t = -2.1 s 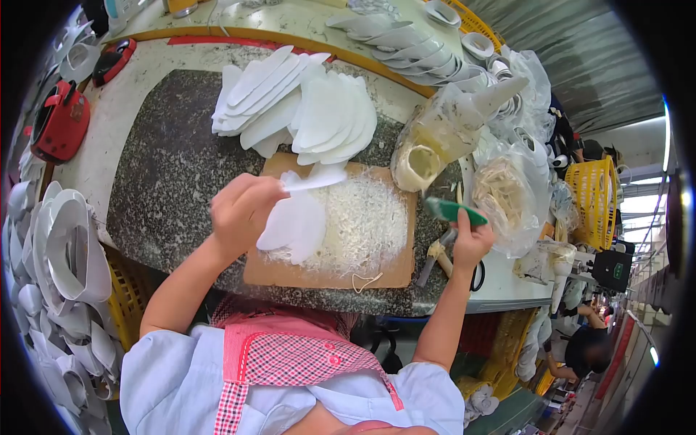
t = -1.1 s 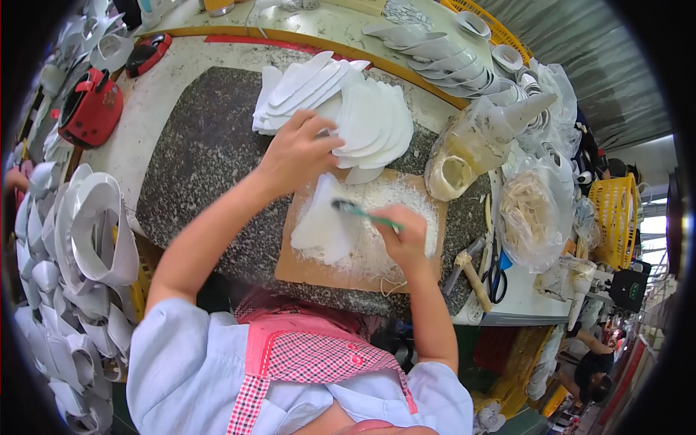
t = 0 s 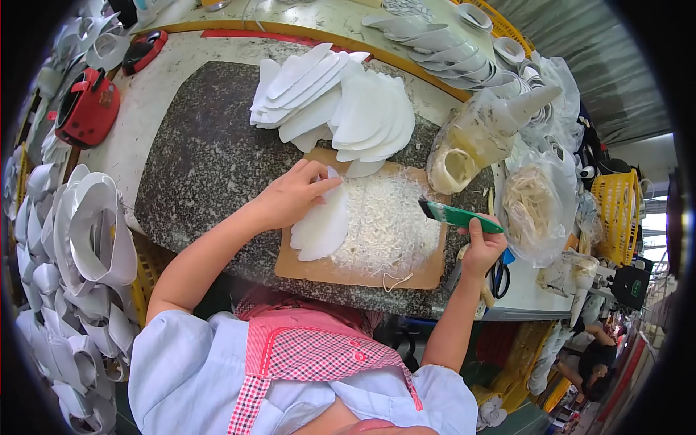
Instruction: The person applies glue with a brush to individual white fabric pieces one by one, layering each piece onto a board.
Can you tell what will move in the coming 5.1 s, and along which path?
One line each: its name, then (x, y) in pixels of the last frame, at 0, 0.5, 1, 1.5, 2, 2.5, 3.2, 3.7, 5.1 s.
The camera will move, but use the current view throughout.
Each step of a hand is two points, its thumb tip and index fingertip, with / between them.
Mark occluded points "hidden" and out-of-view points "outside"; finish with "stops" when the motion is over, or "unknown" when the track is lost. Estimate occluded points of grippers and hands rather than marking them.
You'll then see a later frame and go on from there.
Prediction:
green glue brush: (459, 216) (445, 223) (445, 232) (450, 229) (391, 252) (371, 268) (484, 219) (388, 192) (494, 220)
white fabric piece: (327, 220) (346, 225) (357, 230) (367, 208) (358, 213) (347, 221) (341, 219) (335, 213) (365, 117)
left hand: (318, 201)/(338, 184) (327, 216)/(333, 195) (340, 203)/(340, 196) (334, 230)/(339, 223) (329, 224)/(336, 215) (327, 203)/(338, 184) (328, 192)/(331, 182) (313, 261)/(323, 250) (331, 207)/(338, 188)
right hand: (472, 217)/(472, 217) (459, 223)/(459, 223) (457, 234)/(456, 233) (463, 233)/(462, 232) (392, 250)/(392, 246) (381, 271)/(378, 267) (493, 219)/(491, 219) (388, 199)/(390, 194) (505, 222)/(503, 221)

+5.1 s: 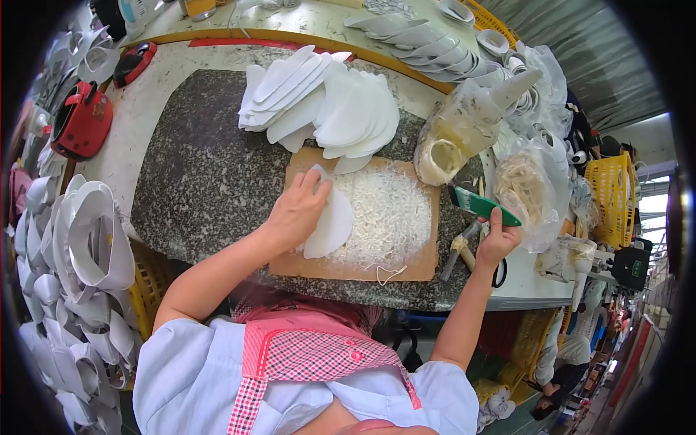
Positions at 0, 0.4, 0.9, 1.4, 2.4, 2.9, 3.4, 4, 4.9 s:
green glue brush: (484, 207) (454, 206) (380, 221) (376, 223) (475, 204) (375, 188) (356, 195) (458, 174) (456, 212)
white fabric piece: (332, 220) (332, 219) (351, 210) (380, 102) (343, 107) (343, 107) hidden hidden hidden
white fabric piece: hidden hidden (312, 205) (312, 205) (330, 218) (325, 209) (358, 91) (344, 107) (344, 107)
left hand: (321, 203)/(326, 185) (325, 193)/(329, 177) (313, 253)/(319, 245) (332, 120)/(337, 112) (302, 196)/(312, 187) (302, 251)/(308, 241) (318, 116)/(329, 109) (297, 182)/(308, 172) (295, 168)/(302, 161)
right hand: (494, 207)/(493, 207) (466, 208)/(466, 207) (389, 216)/(389, 214) (384, 223)/(385, 218) (486, 204)/(485, 204) (375, 193)/(375, 190) (365, 199)/(365, 193) (461, 176)/(463, 176) (467, 212)/(467, 211)

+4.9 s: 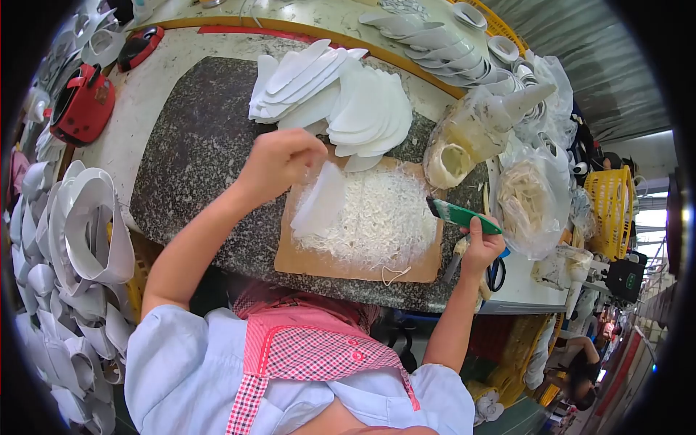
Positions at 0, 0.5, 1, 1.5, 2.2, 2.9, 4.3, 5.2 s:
green glue brush: (463, 216) (434, 207) (396, 218) (410, 227) (320, 244) (329, 251) (494, 201) (475, 165)
white fabric piece: (321, 201) (320, 202) (330, 205) (335, 189) (322, 203) (319, 202) (410, 79) (366, 106)
left hand: (308, 164)/(316, 158) (306, 181)/(324, 166) (309, 246)/(313, 237) (323, 206)/(319, 202) (314, 179)/(330, 171) (322, 173)/(324, 172) (355, 120)/(368, 117) (320, 216)/(325, 200)
right hand: (475, 217)/(474, 216) (444, 208)/(445, 206) (404, 212)/(405, 211) (424, 223)/(422, 220) (330, 248)/(326, 237) (335, 259)/(333, 248) (506, 198)/(511, 193) (512, 88)/(521, 76)

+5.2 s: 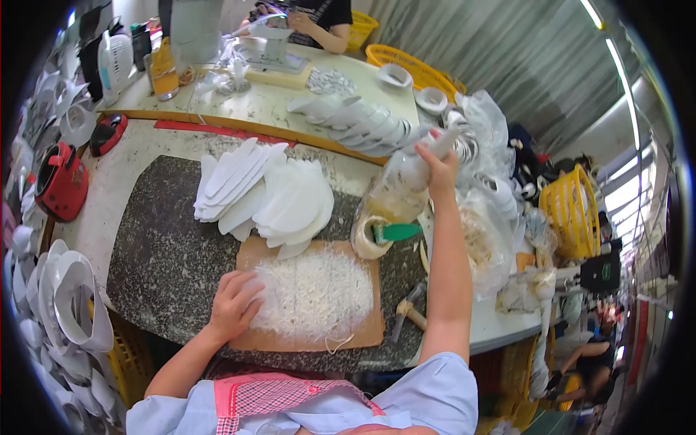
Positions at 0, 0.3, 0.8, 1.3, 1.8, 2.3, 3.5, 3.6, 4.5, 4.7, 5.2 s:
white plastic cone cap: (431, 152) (476, 193) (431, 255) (341, 303) (368, 322) (361, 317) (396, 192) stops
plastic glue container: (389, 207) (389, 207) (389, 207) (389, 207) (389, 207) (389, 207) (388, 204) (389, 202) (390, 183) stops
left hand: (258, 300)/(259, 286) (263, 310)/(262, 286) (263, 316)/(260, 295) (304, 309)/(302, 309) (295, 347)/(279, 336) (318, 326)/(301, 326) (281, 360)/(285, 341) (281, 357)/(291, 333) (283, 358)/(282, 302) (334, 353)/(341, 293) (270, 406)/(273, 356)
right hand: (419, 148)/(431, 131) (499, 209)/(498, 189) (486, 249)/(471, 220) (380, 271)/(359, 265) (410, 297)/(394, 294) (402, 283)/(388, 281) (394, 209)/(412, 186) (396, 207)/(412, 182) (386, 254)/(381, 239) (354, 291)/(365, 274) (362, 295)/(377, 278)

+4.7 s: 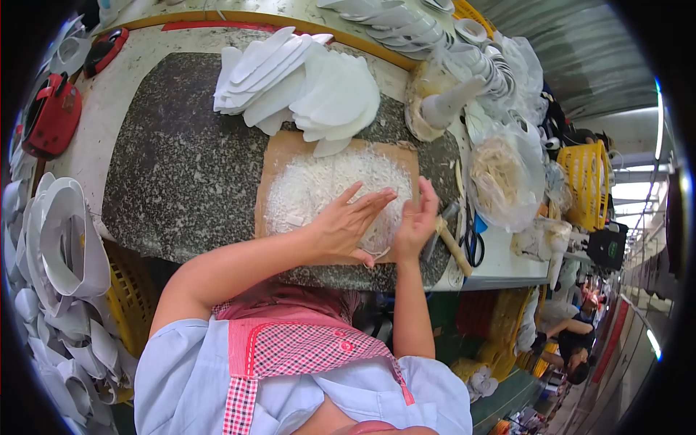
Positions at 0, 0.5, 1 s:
left hand: (374, 270)/(385, 200) (298, 335)/(302, 273) (387, 243)/(392, 188)
right hand: (399, 199)/(413, 181) (405, 205)/(422, 188) (402, 219)/(416, 202)

